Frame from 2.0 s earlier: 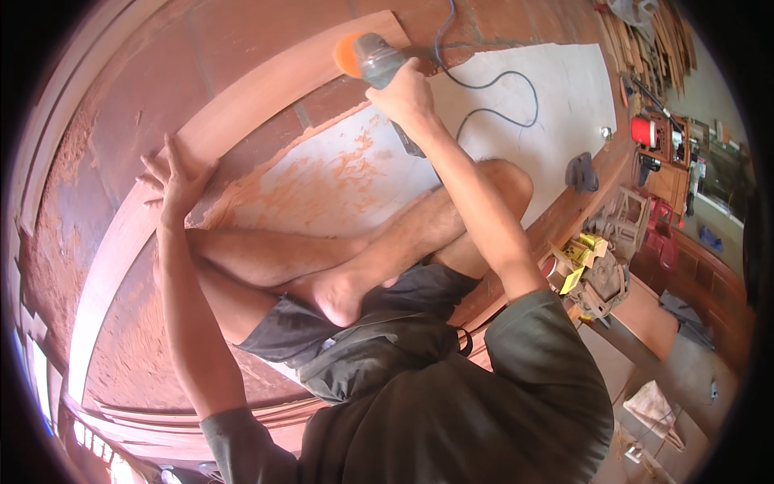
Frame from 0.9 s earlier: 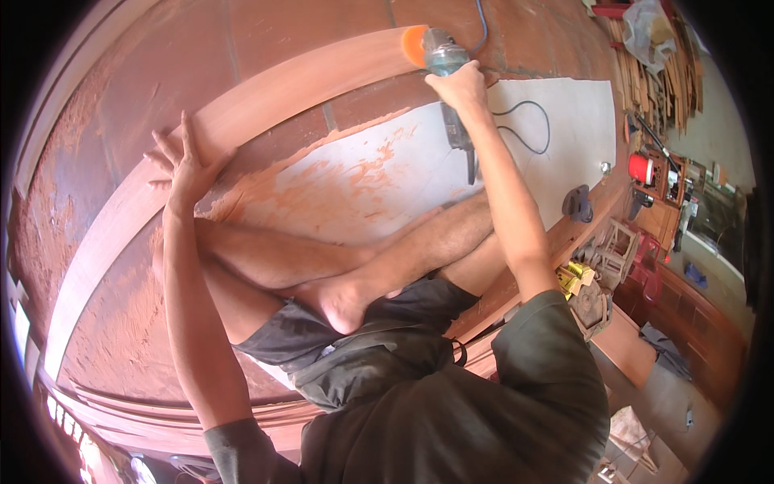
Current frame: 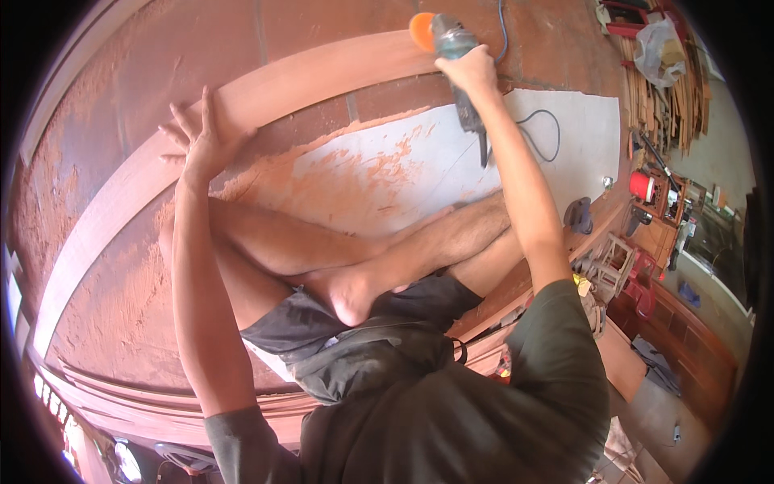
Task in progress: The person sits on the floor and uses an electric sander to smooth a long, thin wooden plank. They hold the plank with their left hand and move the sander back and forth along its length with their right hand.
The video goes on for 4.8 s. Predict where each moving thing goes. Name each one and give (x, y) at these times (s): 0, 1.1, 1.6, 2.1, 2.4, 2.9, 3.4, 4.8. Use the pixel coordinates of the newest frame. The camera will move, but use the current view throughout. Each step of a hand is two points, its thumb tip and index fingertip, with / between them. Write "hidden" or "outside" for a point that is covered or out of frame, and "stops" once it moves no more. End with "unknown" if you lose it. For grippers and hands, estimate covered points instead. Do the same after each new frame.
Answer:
electric sander with orange disc: (460, 54) (429, 67) (403, 61) (371, 59) (368, 47) (356, 56) (344, 67) (400, 83)
right hand: (439, 66)/(474, 57) (412, 81)/(449, 66) (385, 80)/(421, 60) (359, 77)/(396, 52) (355, 73)/(390, 47) (344, 80)/(377, 53) (338, 89)/(368, 64) (387, 100)/(423, 77)

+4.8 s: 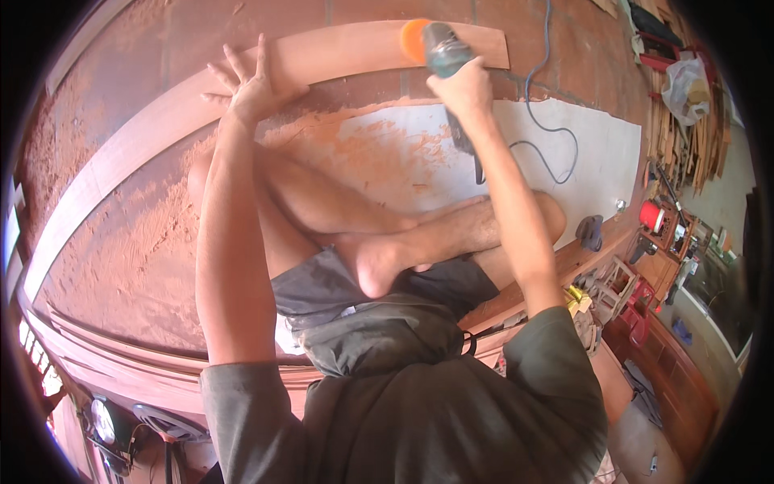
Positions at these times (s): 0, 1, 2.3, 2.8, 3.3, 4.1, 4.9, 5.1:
electric sander with orange disc: (451, 65) (434, 72) (408, 81) (476, 58) (527, 109) (493, 61) (469, 59) (443, 58)
long thin wooden plank: (283, 63) (286, 60) (285, 62) (265, 63) (236, 75) (257, 76) (246, 80) (245, 81)
left hand: (304, 93)/(269, 43) (309, 88)/(267, 35) (309, 89)/(266, 37) (258, 98)/(230, 41) (181, 135)/(162, 88) (208, 114)/(180, 67) (204, 130)/(179, 72) (202, 133)/(178, 75)
right hand: (437, 78)/(472, 65) (417, 87)/(458, 74) (395, 100)/(428, 82) (458, 63)/(478, 56) (545, 98)/(520, 92) (476, 60)/(494, 60) (449, 65)/(472, 67) (429, 68)/(460, 61)

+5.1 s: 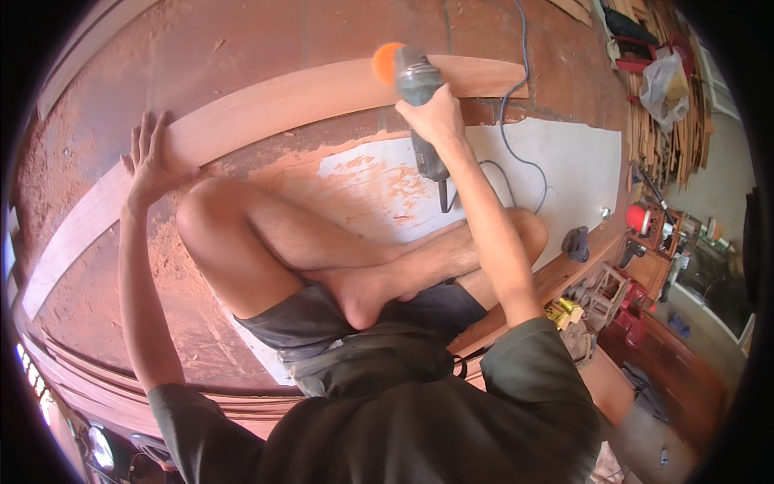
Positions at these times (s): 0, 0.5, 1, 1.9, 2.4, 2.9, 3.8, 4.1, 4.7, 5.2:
electric sander with orange disc: (421, 92) (404, 83) (461, 91) (401, 87) (446, 91) (343, 85) (345, 85) (420, 90) (394, 114) (374, 114)
long thin wooden plank: (230, 121) (226, 124) (221, 127) (221, 125) (222, 125) (223, 125) (216, 126) (213, 131) (213, 135) (222, 125)
right hand: (407, 104)/(438, 94) (385, 97)/(418, 85) (444, 95)/(459, 96) (381, 103)/(414, 90) (427, 98)/(446, 101) (332, 107)/(370, 78) (338, 104)/(366, 83) (404, 107)/(428, 94) (380, 127)/(409, 111) (360, 129)/(395, 110)

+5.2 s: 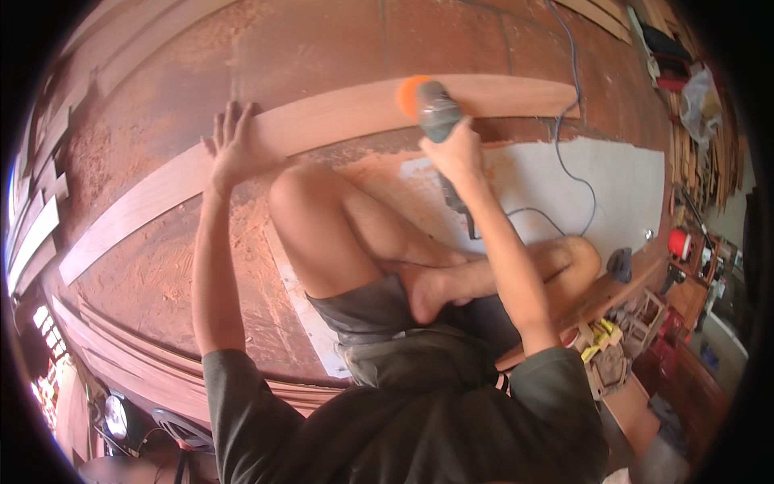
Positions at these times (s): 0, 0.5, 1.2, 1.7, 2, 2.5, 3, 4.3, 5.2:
electric sander with orange disc: (441, 126) (504, 124) (504, 127) (507, 135) (491, 122) (510, 130) (473, 119) (510, 123) (457, 104)
left hand: (292, 163)/(248, 105) (278, 162)/(244, 106) (269, 158)/(243, 105) (262, 160)/(239, 107) (262, 158)/(238, 105) (254, 162)/(238, 109) (258, 162)/(237, 108) (260, 168)/(236, 111) (276, 161)/(247, 106)
right hand: (429, 138)/(460, 124) (487, 132)/(519, 131) (485, 137)/(518, 134) (493, 148)/(523, 140) (473, 135)/(504, 127) (496, 146)/(521, 138) (461, 139)/(491, 124) (494, 132)/(524, 128) (443, 119)/(474, 106)

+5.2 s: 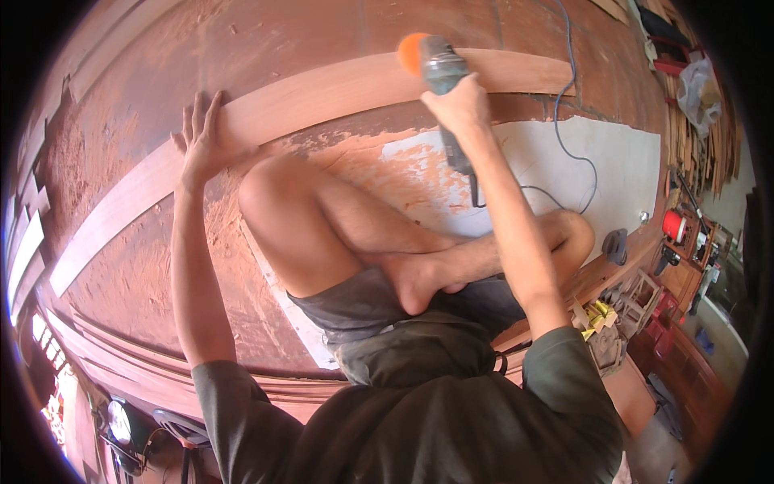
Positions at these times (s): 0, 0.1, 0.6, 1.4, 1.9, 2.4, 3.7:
electric sander with orange disc: (446, 80) (406, 81) (492, 97) (514, 109) (492, 83) (501, 84) (457, 80)
long thin wooden plank: (269, 111) (265, 113) (270, 111) (304, 100) (295, 106) (297, 106) (289, 109)
left hand: (253, 149)/(219, 94) (252, 150)/(218, 95) (255, 151)/(222, 90) (292, 129)/(280, 82) (248, 111)/(231, 83) stops
right hand: (431, 96)/(465, 82) (394, 106)/(430, 83) (475, 106)/(490, 102) (507, 107)/(499, 110) (475, 90)/(500, 86) (481, 93)/(506, 85) (443, 95)/(469, 81)

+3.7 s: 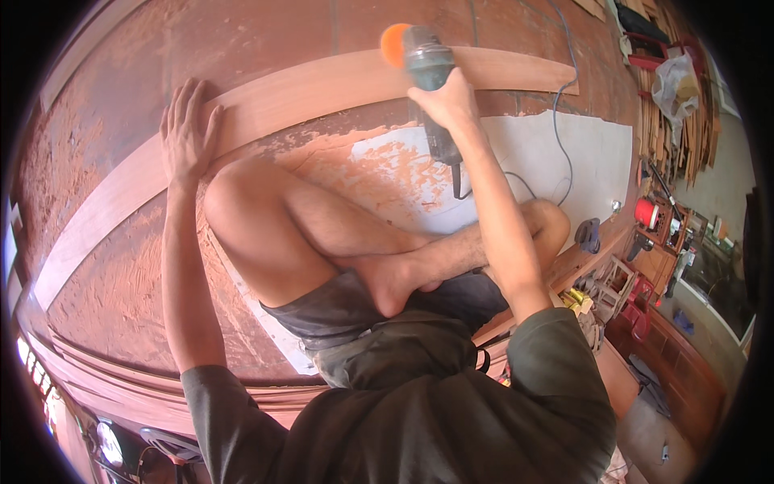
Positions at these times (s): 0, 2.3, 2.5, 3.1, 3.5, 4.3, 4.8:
electric sander with orange disc: (432, 75) (444, 100) (396, 117) (461, 108) (492, 115) (524, 108) (496, 92)
right hand: (417, 90)/(444, 76) (425, 115)/(458, 105) (391, 139)/(422, 115) (442, 125)/(468, 115) (475, 127)/(493, 119) (507, 108)/(517, 112) (482, 102)/(499, 97)

